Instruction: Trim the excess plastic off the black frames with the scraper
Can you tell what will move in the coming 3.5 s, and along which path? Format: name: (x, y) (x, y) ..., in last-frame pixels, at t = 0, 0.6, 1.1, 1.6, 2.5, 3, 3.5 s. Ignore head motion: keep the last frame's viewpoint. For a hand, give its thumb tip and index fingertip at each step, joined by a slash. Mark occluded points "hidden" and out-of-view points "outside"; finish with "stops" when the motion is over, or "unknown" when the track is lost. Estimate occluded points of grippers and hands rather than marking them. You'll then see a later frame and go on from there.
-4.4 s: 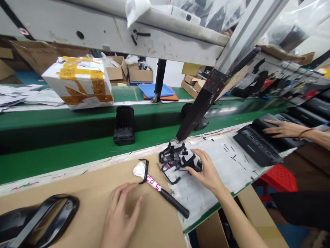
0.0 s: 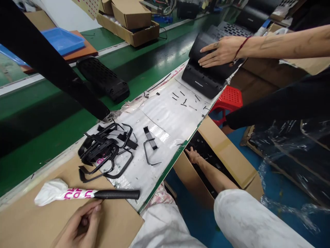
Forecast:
bunch of black plastic strips: hidden hidden hidden hidden hidden (134, 129) (120, 134)
left hand: (99, 210)/(94, 205) (99, 209)/(97, 206) (99, 209)/(96, 206) (99, 211)/(99, 205) (96, 214)/(101, 206) (91, 225)/(102, 222) (119, 210)/(127, 210)

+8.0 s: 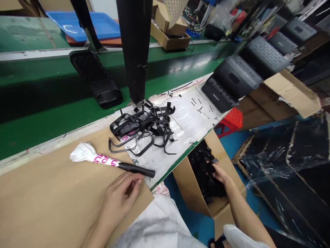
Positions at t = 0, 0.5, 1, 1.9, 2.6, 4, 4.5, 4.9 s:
bunch of black plastic strips: hidden hidden (217, 166) hidden (148, 112) (156, 118) stops
left hand: (140, 181)/(143, 180) (139, 182)/(143, 182) (139, 182)/(142, 181) (141, 183)/(146, 186) (186, 166)/(187, 156) (178, 164)/(180, 158) (174, 164)/(176, 163) (171, 166)/(174, 165)

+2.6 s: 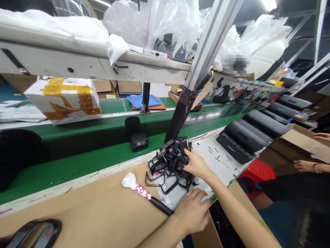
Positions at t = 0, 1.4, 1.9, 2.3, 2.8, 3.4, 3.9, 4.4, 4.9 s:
bunch of black plastic strips: (176, 154) (181, 160) (181, 160) (181, 160) (181, 160) (181, 160) hidden hidden hidden
U-shaped black plastic strip: hidden hidden hidden hidden hidden (190, 139) (167, 169) (86, 212) (100, 182)
black oval plastic frame: (37, 234) (37, 234) (37, 234) (37, 234) (37, 234) (37, 234) (37, 234) outside (87, 184)
left hand: (211, 216)/(212, 203) (203, 212)/(205, 206) (199, 211)/(201, 211) (196, 214)/(199, 213) (192, 216)/(196, 215) (146, 204)/(149, 207) (140, 206)/(147, 205) (26, 237)/(15, 239) (80, 178)/(93, 175)
right hand: (181, 163)/(180, 156) (189, 153)/(186, 154) (197, 138)/(196, 138) (182, 145)/(181, 143) (186, 143)/(184, 144) (192, 137)/(192, 139) (166, 170)/(168, 170) (97, 219)/(98, 221) (113, 189)/(99, 190)

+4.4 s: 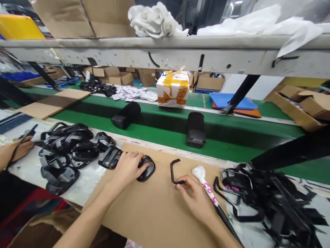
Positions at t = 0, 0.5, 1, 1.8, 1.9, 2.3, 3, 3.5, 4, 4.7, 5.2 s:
U-shaped black plastic strip: (173, 172) (187, 158) (182, 161) (185, 164) (190, 165) (192, 165) (191, 166) (190, 165) (192, 165) hidden hidden
black oval plastic frame: (145, 168) (178, 154) (177, 157) (181, 162) (183, 165) (189, 173) (188, 178) (188, 177) (190, 177) (184, 165) (176, 162)
left hand: (148, 161)/(144, 159) (177, 148)/(179, 150) (174, 149)/(173, 152) (178, 148)/(179, 158) (182, 153)/(183, 158) (191, 162)/(188, 163) (188, 158)/(187, 169) stops
right hand: (179, 182)/(177, 183) (194, 170)/(188, 164) (186, 171)/(179, 164) (188, 170)/(185, 167) (194, 165)/(195, 162) (194, 166)/(192, 160) (193, 167)/(189, 163) (192, 166)/(189, 162) (194, 164)/(194, 161) (194, 164)/(191, 167) (202, 173)/(199, 167)

